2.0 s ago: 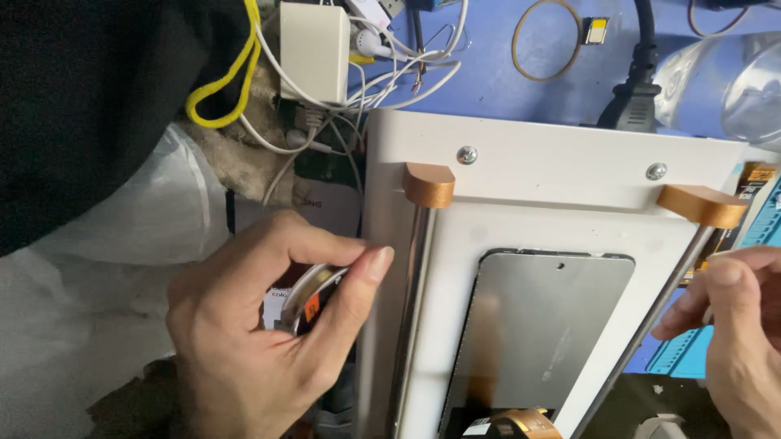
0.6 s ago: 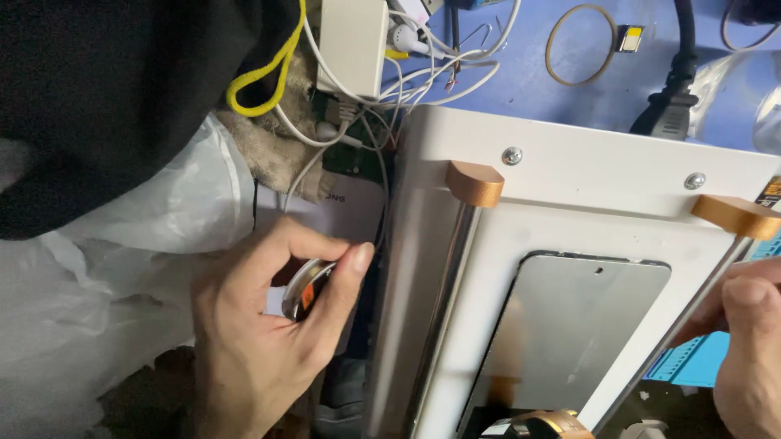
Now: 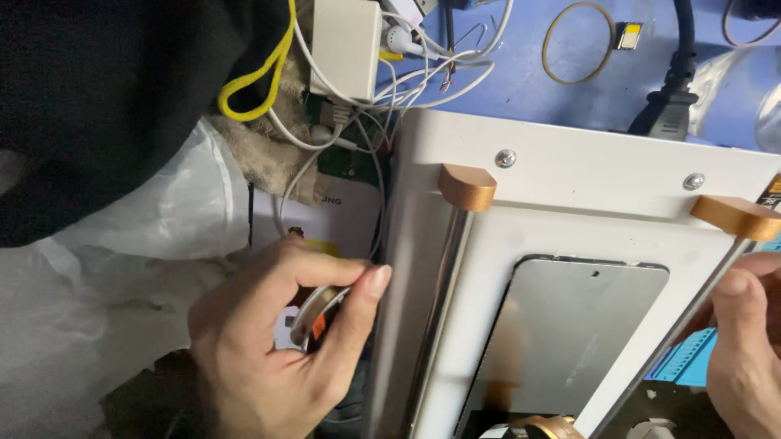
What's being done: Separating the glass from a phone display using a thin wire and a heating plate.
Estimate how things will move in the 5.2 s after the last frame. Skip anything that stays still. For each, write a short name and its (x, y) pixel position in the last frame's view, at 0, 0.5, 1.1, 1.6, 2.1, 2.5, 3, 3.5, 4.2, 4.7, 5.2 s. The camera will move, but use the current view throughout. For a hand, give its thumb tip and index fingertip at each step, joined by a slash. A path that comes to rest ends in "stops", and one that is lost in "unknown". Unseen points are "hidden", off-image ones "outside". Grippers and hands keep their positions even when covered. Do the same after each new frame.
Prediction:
round black spool of cutting wire: (318, 317) (338, 305) (280, 295) (358, 316) (282, 287) (301, 308) (377, 305) (287, 318) (299, 324) (366, 312) (296, 319)
left hand: (373, 265)/(361, 280) (402, 257)/(378, 277) (325, 241)/(313, 262) (422, 255)/(402, 279) (326, 247)/(313, 269) (350, 257)/(336, 278) (447, 255)/(418, 269) (337, 278)/(315, 305) (355, 273)/(336, 297) (434, 266)/(405, 292) (344, 277)/(325, 303)
right hand: (730, 269)/(720, 284) (752, 268)/(725, 280) (713, 267)/(697, 288) (723, 267)/(701, 296) (721, 271)/(700, 281) (710, 272)/(695, 290) (712, 284)/(710, 297) (719, 274)/(706, 279) (708, 276)/(690, 300) (713, 294)/(707, 301) (745, 280)/(711, 280)

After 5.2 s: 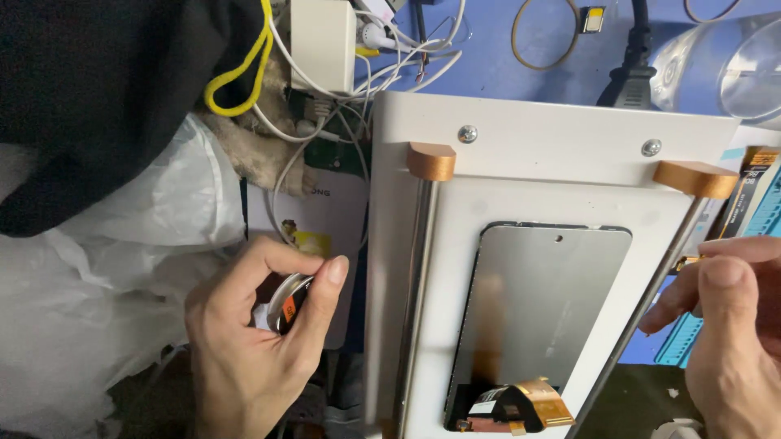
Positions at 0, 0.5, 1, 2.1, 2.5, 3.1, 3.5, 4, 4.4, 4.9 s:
round black spool of cutting wire: (290, 304) (260, 303) (300, 291) (257, 300) (254, 304) (309, 291) (348, 277) (337, 283) (316, 295) (271, 312)
left hand: (335, 263)/(318, 288) (303, 254)/(291, 277) (355, 235)/(337, 255) (306, 261)/(290, 286) (300, 262)/(289, 286) (362, 249)/(346, 263) (413, 245)/(392, 253) (397, 248)/(375, 276) (364, 261)/(349, 290) (313, 277)/(300, 306)
right hand: (728, 249)/(700, 254) (687, 263)/(686, 261) (682, 291)/(680, 290) (705, 258)/(686, 258) (693, 268)/(680, 266) (670, 299)/(667, 301) (671, 303)/(672, 309) (721, 288)/(702, 289) (746, 275)/(723, 268) (735, 259)/(711, 249)

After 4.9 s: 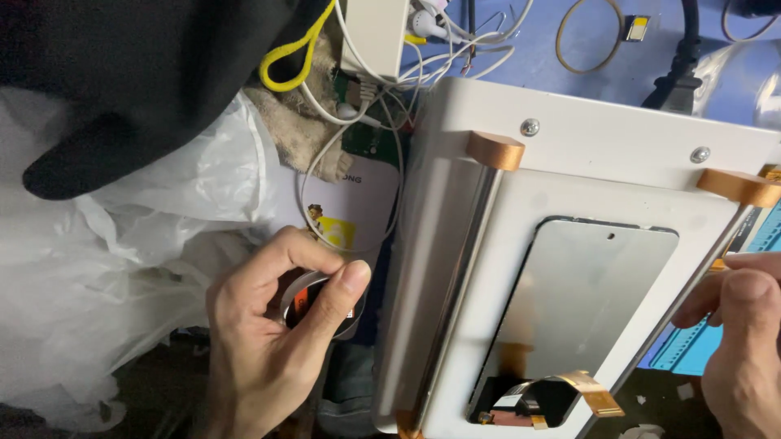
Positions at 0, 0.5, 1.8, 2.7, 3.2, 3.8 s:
round black spool of cutting wire: (312, 302) (273, 302) (337, 307) (408, 290) (377, 290) (293, 312)
left hand: (357, 269)/(340, 298) (317, 268)/(309, 285) (387, 265)/(368, 278) (464, 259)/(442, 268) (430, 256)/(395, 285) (335, 273)/(316, 295)
right hand: (753, 275)/(723, 264) (730, 269)/(701, 277) (694, 320)/(695, 319) (712, 306)/(697, 312) (733, 296)/(716, 297) (719, 265)/(712, 261)

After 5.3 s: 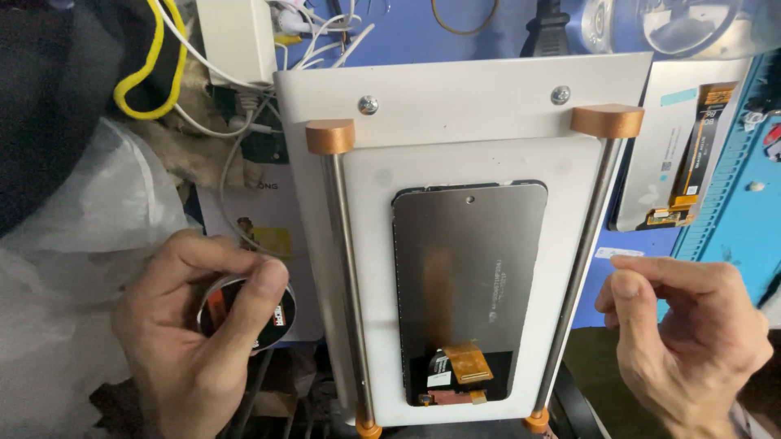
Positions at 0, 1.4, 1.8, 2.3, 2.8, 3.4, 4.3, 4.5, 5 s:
round black spool of cutting wire: (239, 312) (240, 301) (221, 318) (193, 332) (201, 336) (201, 331) (286, 313) (286, 302) (232, 289)
left hand: (274, 266)/(258, 274) (281, 258)/(257, 299) (256, 275)/(241, 312) (222, 291)/(206, 328) (223, 288)/(211, 314) (197, 280)/(183, 303) (317, 268)/(307, 278) (331, 256)/(314, 270) (279, 252)/(269, 270)
right hand: (633, 263)/(639, 269) (700, 233)/(689, 233) (689, 206)/(676, 202) (648, 193)/(646, 200) (628, 218)/(616, 225) (610, 242)/(621, 235) (631, 276)/(633, 285) (633, 274)/(635, 278) (642, 255)/(639, 263)

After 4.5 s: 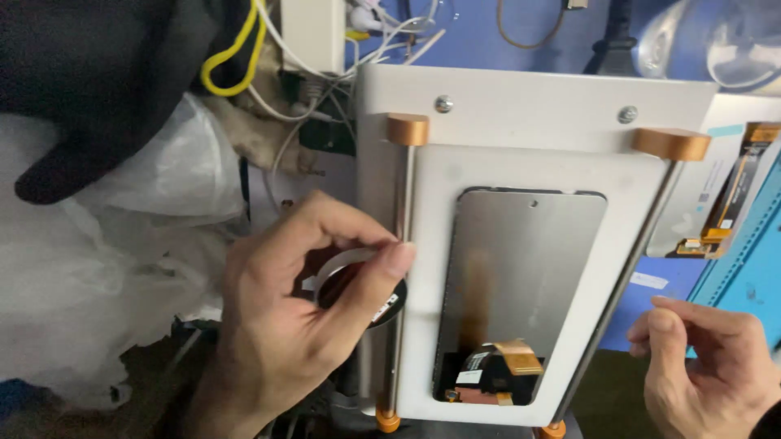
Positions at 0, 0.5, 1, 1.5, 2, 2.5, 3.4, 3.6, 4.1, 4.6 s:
round black spool of cutting wire: (356, 287) (316, 268) (303, 264) (302, 273) (282, 286) (237, 301) (256, 325) (253, 316) (253, 319) (303, 315)
left hand: (404, 249)/(383, 260) (372, 238)/(354, 254) (349, 231)/(321, 264) (350, 240)/(322, 267) (325, 252)/(296, 285) (279, 269)/(255, 302) (261, 278)/(250, 305) (252, 268)/(250, 291) (258, 270)/(250, 293) (324, 271)/(310, 290)
right hand: (666, 302)/(666, 306) (678, 284)/(671, 292) (707, 295)/(702, 291) (714, 283)/(709, 282) (737, 268)/(726, 264) (753, 256)/(722, 305) (680, 252)/(681, 264) (682, 244)/(685, 253) (669, 263)/(677, 266) (674, 295)/(670, 297)

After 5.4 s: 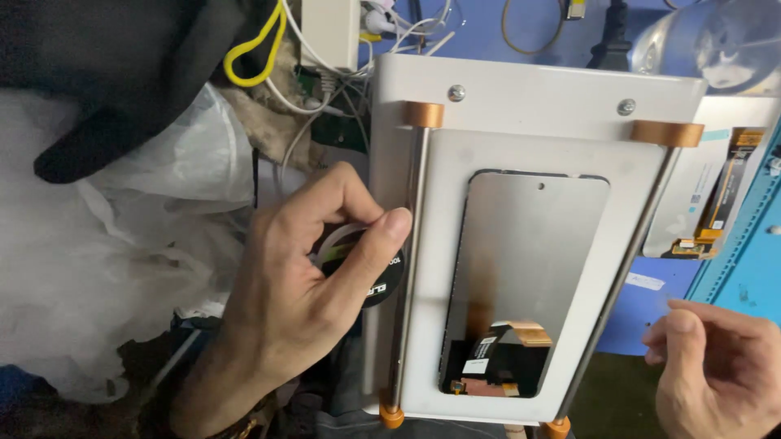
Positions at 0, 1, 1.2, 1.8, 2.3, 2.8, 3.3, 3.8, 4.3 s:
round black spool of cutting wire: (359, 263) (253, 293) (241, 299) (250, 317) (290, 308) (348, 280) (318, 284) (244, 323) (223, 328)
left hand: (399, 217)/(367, 254) (286, 253)/(262, 284) (270, 255)/(244, 294) (272, 264)/(256, 295) (317, 257)/(294, 282) (382, 230)/(350, 269) (350, 237)/(321, 275) (270, 275)/(244, 319) (250, 281)/(232, 320)
right hand: (687, 303)/(684, 309) (697, 250)/(681, 242) (673, 243)/(667, 242) (662, 266)/(664, 269) (658, 294)/(654, 297) (657, 306)/(656, 314) (699, 283)/(685, 289) (679, 251)/(654, 262) (669, 242)/(662, 250)

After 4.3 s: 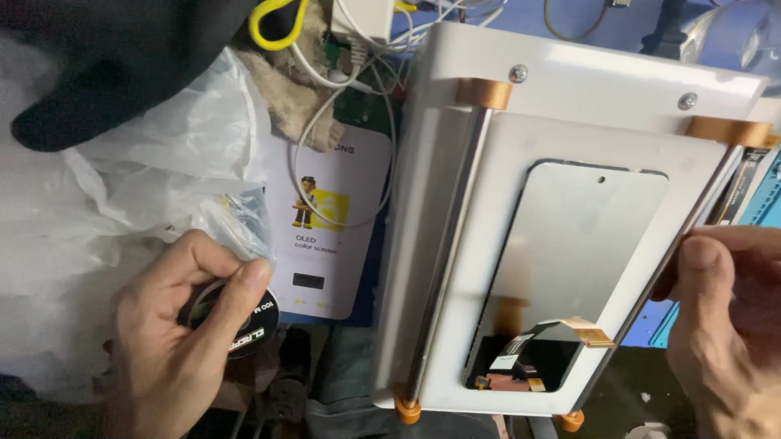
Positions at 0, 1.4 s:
round black spool of cutting wire: (232, 317) (407, 268)
left hand: (261, 266)/(241, 309) (449, 210)/(409, 252)
right hand: (702, 235)/(688, 243) (684, 308)/(684, 315)

